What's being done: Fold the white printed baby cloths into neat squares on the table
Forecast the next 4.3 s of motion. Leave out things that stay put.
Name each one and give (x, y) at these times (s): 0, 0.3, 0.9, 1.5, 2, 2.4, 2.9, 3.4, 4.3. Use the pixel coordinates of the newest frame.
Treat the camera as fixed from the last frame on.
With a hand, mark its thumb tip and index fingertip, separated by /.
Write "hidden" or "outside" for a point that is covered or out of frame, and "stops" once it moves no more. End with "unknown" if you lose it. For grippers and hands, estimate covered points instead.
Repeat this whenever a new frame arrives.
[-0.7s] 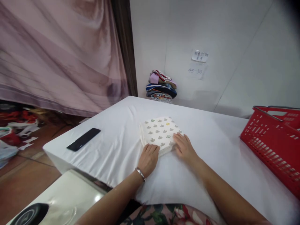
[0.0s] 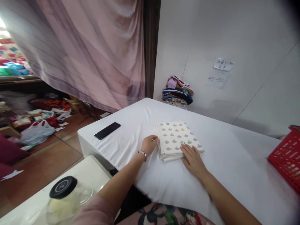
left hand: (157, 139)/(158, 139) (161, 135)/(159, 139) (164, 136)/(159, 139) (161, 135)/(158, 131) (159, 135)/(155, 132) (157, 130)/(154, 126) (158, 128)/(155, 126) (157, 130)/(155, 130) (159, 141)/(156, 145)

